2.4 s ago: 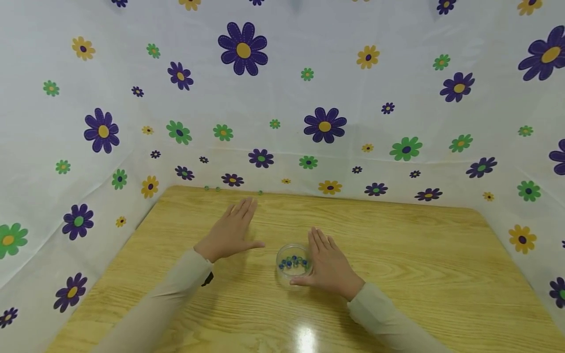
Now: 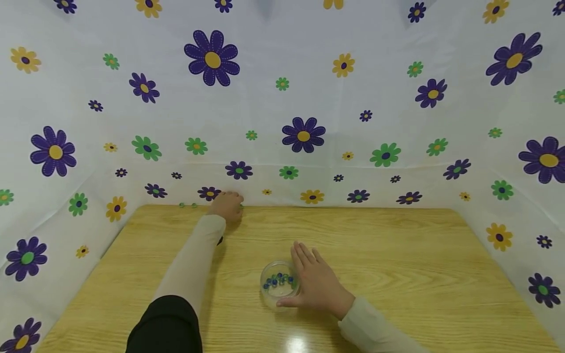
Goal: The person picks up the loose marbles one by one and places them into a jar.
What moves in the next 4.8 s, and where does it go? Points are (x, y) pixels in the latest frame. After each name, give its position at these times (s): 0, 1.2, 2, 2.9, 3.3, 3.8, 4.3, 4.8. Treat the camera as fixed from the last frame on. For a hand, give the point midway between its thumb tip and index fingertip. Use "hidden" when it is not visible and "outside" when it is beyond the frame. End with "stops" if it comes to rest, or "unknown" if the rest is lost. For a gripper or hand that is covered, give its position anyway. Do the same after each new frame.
clear green glass marble: (241, 206) hidden (238, 212) (237, 213) (238, 215) (241, 219) (254, 232) (266, 257)
left hand: (236, 205) (236, 210) (233, 212) (231, 215) (233, 215) (237, 218) (249, 229) (259, 252)

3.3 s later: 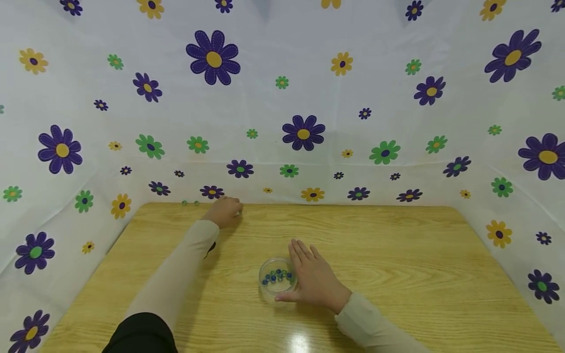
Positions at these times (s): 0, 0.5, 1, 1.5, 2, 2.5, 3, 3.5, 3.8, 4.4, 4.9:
clear green glass marble: (239, 213) (242, 216) (255, 228) (266, 252) (274, 270) hidden hidden hidden hidden hidden hidden
left hand: (234, 213) (239, 215) (250, 226) (259, 248) (265, 268) (264, 264) (250, 240) (220, 210) (211, 200) (201, 199) (198, 198)

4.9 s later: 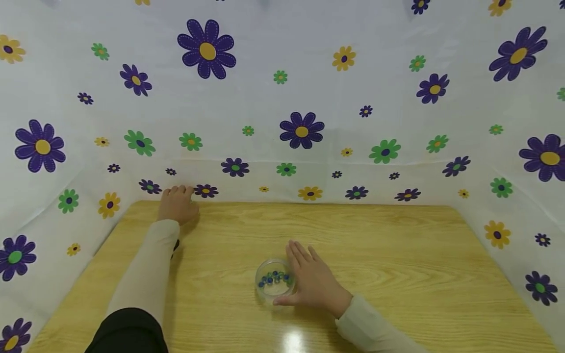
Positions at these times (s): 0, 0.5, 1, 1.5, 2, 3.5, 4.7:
clear green glass marble: hidden hidden hidden hidden (188, 214) (239, 233) (271, 277)
left hand: (192, 196) (192, 199) (191, 202) (191, 208) (187, 212) (237, 229) (262, 273)

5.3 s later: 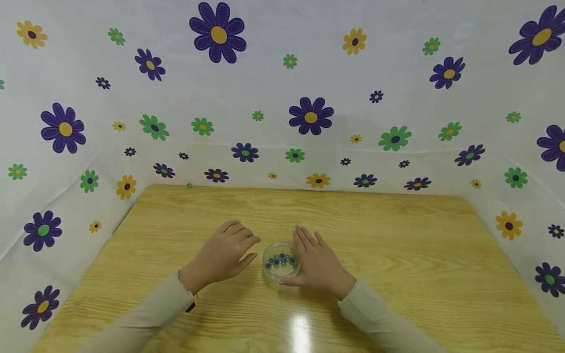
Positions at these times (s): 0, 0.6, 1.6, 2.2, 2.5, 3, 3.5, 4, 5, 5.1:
clear green glass marble: (276, 273) (274, 285) stops
clear green glass marble: (189, 185) (189, 185) (189, 185) (189, 185) (190, 185) (192, 185) (193, 185) (194, 187) (206, 196) (212, 199)
left hand: (251, 243) (211, 202) (181, 188) (184, 185) (186, 187) (187, 192) (189, 190) (190, 190) (207, 195) (211, 198)

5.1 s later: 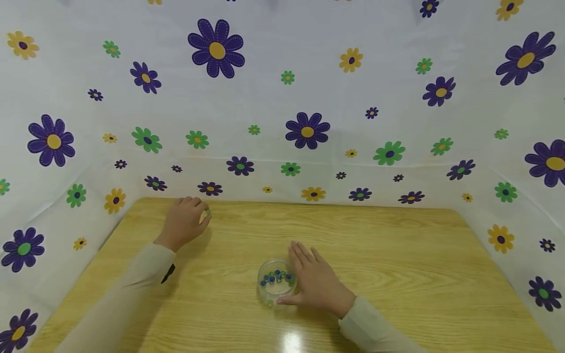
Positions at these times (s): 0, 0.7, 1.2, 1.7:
clear green glass marble: (207, 213) (240, 243) (259, 265) hidden
left hand: (205, 211) (234, 240) (252, 260) unknown

